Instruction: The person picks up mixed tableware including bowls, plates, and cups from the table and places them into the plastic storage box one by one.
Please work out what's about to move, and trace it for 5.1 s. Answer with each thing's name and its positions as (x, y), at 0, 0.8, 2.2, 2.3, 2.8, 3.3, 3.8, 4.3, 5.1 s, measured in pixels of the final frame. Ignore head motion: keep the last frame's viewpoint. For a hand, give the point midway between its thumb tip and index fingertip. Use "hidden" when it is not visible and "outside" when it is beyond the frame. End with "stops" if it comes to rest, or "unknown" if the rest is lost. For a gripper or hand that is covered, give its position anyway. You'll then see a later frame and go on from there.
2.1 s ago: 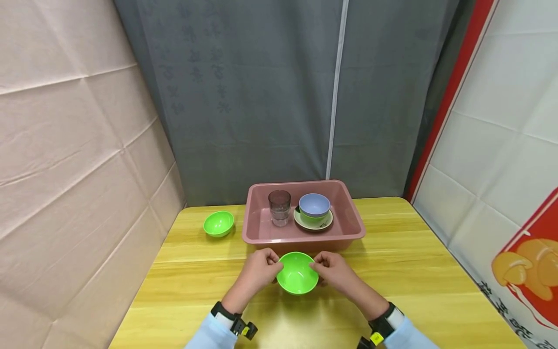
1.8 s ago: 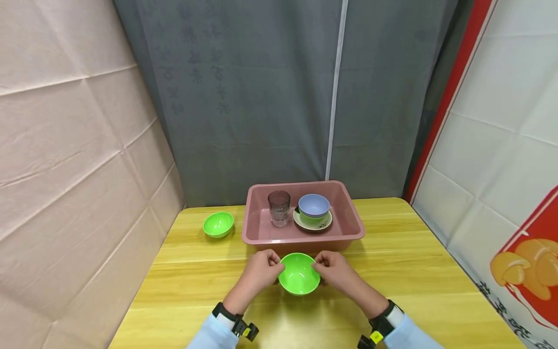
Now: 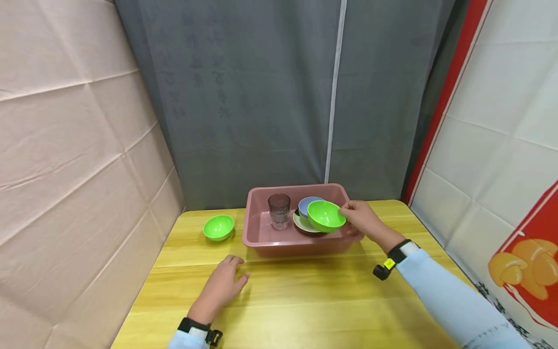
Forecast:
green plastic bowl: (326, 215) (314, 200) (313, 207) stops
right hand: (341, 214) (330, 198) (329, 208) (328, 209) (328, 209) (331, 207) (342, 221) (352, 247) (349, 264)

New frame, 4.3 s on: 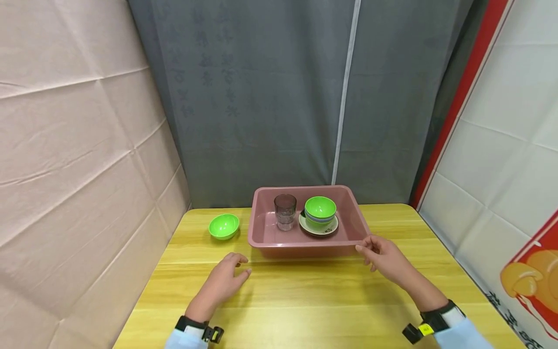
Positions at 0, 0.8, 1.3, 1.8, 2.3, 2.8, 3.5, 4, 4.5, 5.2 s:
green plastic bowl: (224, 227) (224, 227) (224, 227) (224, 227) (225, 227) (224, 231) (215, 243) (227, 253) (258, 261) (295, 273)
left hand: (248, 269) (251, 271) (225, 251) (206, 236) (209, 234) (206, 235) (195, 244) (208, 252) (240, 255) (277, 265)
right hand: (359, 251) (356, 268) (353, 272) (352, 276) (352, 280) (352, 281) (352, 278) (350, 277) (338, 273) (321, 275)

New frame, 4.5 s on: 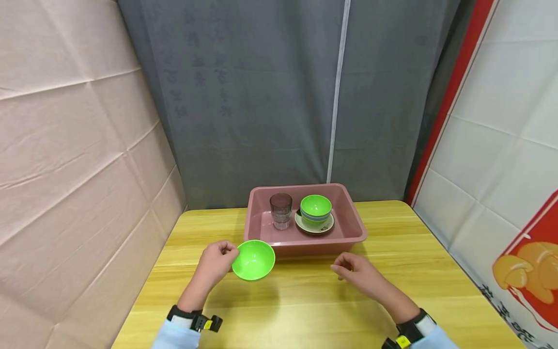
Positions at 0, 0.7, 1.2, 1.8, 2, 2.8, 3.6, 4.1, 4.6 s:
green plastic bowl: (254, 260) (291, 271) (297, 273) (305, 274) (306, 273) (319, 247) (319, 200) (316, 202) (316, 204)
left hand: (236, 255) (273, 264) (279, 266) (286, 268) (287, 269) (258, 266) (243, 266) stops
right hand: (333, 270) (316, 273) (316, 274) (323, 273) (325, 272) (338, 245) (336, 203) (331, 195) (328, 203)

